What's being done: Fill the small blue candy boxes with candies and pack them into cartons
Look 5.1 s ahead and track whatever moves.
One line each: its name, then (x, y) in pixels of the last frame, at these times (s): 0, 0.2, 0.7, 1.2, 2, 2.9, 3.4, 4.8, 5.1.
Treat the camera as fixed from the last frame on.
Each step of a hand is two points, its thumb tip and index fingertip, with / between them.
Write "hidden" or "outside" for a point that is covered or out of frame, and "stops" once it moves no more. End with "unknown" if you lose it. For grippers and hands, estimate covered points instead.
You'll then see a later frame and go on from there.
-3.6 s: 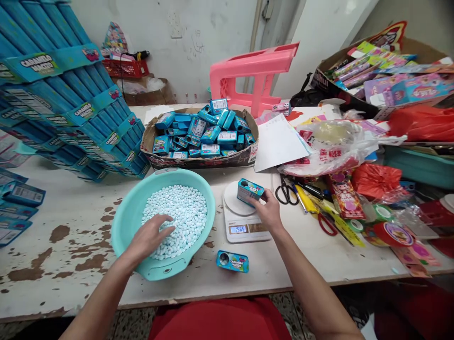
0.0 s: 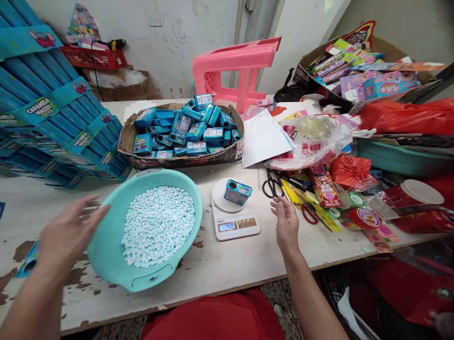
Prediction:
small blue candy box: (238, 193) (238, 193) (238, 192) (172, 212) (162, 215) (236, 190) stops
small blue candy box: hidden hidden hidden hidden hidden hidden (155, 185) (170, 270) (173, 267)
right hand: (280, 204)/(279, 197) (280, 210)/(278, 205) (237, 195)/(245, 183) (164, 223)/(171, 206) (151, 226)/(157, 209) (252, 191)/(263, 180) (209, 216)/(214, 199) (165, 284)/(174, 256) (169, 273)/(177, 248)

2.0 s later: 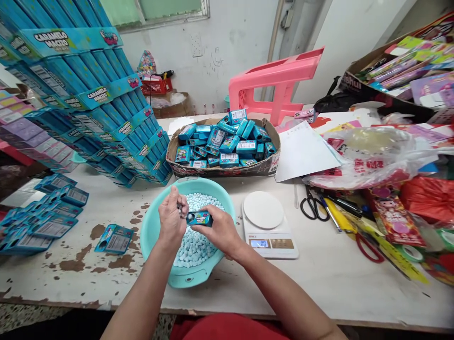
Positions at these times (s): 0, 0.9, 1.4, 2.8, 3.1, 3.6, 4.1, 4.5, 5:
small blue candy box: (199, 219) (271, 205) stops
small blue candy box: hidden hidden (199, 192) (208, 273) (212, 271) (203, 223) (195, 225) (198, 225) (199, 225)
handful of pale blue candies: hidden hidden hidden hidden hidden (166, 216) (178, 214) (183, 218) (186, 214)
left hand: (177, 186)/(179, 202) (192, 152)/(182, 142) (191, 195)/(190, 179) (225, 221)/(223, 220) (203, 250)/(202, 248) (171, 201)/(170, 204) (176, 194)/(177, 201) (182, 195)/(183, 202) (188, 196)/(189, 200)
right hand: (193, 228)/(198, 214) (292, 208)/(305, 197) (247, 228)/(253, 211) (205, 285)/(212, 260) (209, 275)/(215, 254) (198, 232)/(203, 219) (193, 232)/(195, 220) stops

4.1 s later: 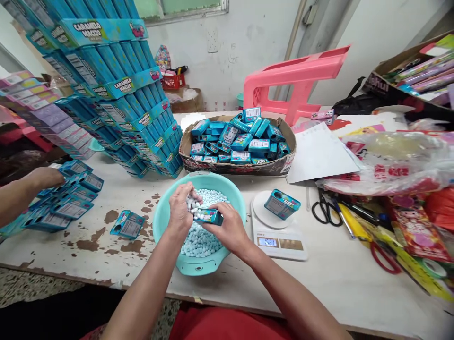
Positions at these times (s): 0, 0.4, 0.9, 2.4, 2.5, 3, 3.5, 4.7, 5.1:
small blue candy box: (207, 216) (210, 216) (211, 217) (210, 216) (212, 213) (212, 215) (210, 214) (221, 215) (266, 259)
handful of pale blue candies: (192, 203) (197, 207) (200, 204) (195, 203) (197, 204) (198, 204) hidden (184, 212) (188, 211)
left hand: (192, 184)/(192, 191) (197, 186)/(197, 192) (204, 186)/(204, 191) (194, 186)/(192, 192) (195, 185)/(192, 192) (198, 184)/(196, 191) (207, 183)/(200, 197) (183, 200)/(184, 203) unknown
right hand: (205, 223)/(208, 211) (206, 224)/(210, 211) (206, 225)/(210, 211) (207, 224)/(211, 211) (207, 223)/(212, 210) (208, 221)/(211, 208) (209, 221)/(211, 209) (219, 224)/(225, 208) (267, 272)/(270, 251)

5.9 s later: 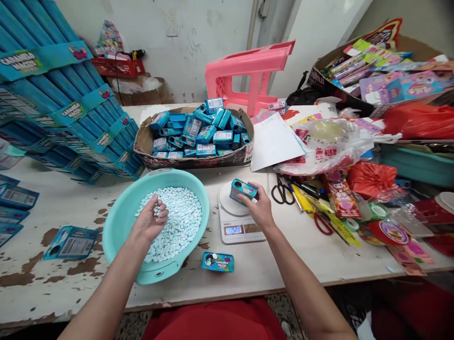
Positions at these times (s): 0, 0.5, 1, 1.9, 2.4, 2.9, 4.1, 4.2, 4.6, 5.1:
small blue candy box: (243, 192) (180, 205) (196, 201) (240, 195) (240, 195) (240, 195) (205, 190) (194, 192) (190, 190) (205, 190)
left hand: (158, 196)/(159, 203) (148, 168)/(156, 184) (146, 176)/(150, 189) (170, 228)/(169, 224) (210, 200)/(214, 199) (232, 184)/(239, 187) (173, 189)/(186, 192) (170, 187)/(182, 188) (173, 188)/(180, 191) (183, 185)/(181, 192)
right hand: (240, 196)/(251, 182) (173, 214)/(176, 197) (194, 205)/(200, 190) (280, 212)/(280, 206) (274, 231)/(275, 224) (281, 233)/(282, 228) (212, 196)/(211, 184) (202, 197)/(198, 187) (201, 195)/(194, 185) (210, 195)/(211, 182)

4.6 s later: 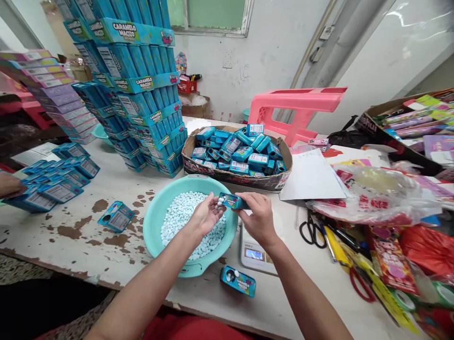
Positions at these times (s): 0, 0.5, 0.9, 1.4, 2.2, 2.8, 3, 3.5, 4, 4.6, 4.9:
small blue candy box: (231, 201) (247, 205) (243, 207) (221, 206) (148, 194) stops
small blue candy box: (238, 281) (238, 281) (238, 281) (238, 281) (238, 281) (252, 275) (272, 235) (270, 221) stops
left hand: (212, 195)/(218, 199) (229, 194)/(225, 200) (240, 196)/(233, 196) (226, 214)/(226, 199) (196, 213)/(195, 204) (228, 271)/(243, 263) (210, 236)/(215, 225) (207, 242)/(207, 232) (207, 244)/(207, 235) (208, 247)/(205, 251) (193, 212)/(193, 215)
right hand: (239, 208)/(236, 197) (251, 211)/(254, 199) (244, 213)/(247, 200) (237, 216)/(242, 196) (243, 299)/(254, 271) (256, 284)/(260, 270) (277, 244)/(282, 235) (294, 252)/(296, 246) (292, 270)/(291, 265) (291, 251)/(290, 246) (297, 261)/(296, 257)

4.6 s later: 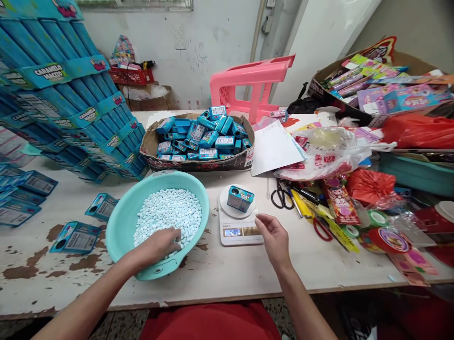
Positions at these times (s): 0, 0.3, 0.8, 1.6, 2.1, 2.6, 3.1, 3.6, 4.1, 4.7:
small blue candy box: (240, 198) (240, 198) (240, 198) (227, 206) (233, 204) (243, 196) (243, 196) (243, 196) (243, 196) (193, 191)
small blue candy box: hidden hidden hidden hidden hidden hidden hidden (217, 197) (222, 263) (207, 267)
left hand: (180, 240)/(178, 244) (158, 211)/(159, 213) (173, 189)/(172, 195) (222, 170)/(220, 183) (199, 170)/(198, 182) (190, 145)/(195, 139) (197, 145)/(194, 140) (206, 201)/(214, 181) (215, 275)/(228, 259) (164, 190)/(171, 190)
right hand: (257, 220)/(258, 216) (265, 227)/(265, 223) (263, 221)/(263, 219) (229, 212)/(230, 202) (233, 207)/(235, 199) (256, 204)/(265, 192) (272, 216)/(274, 212) (246, 234)/(252, 208) (248, 218)/(259, 200) (192, 196)/(187, 185)

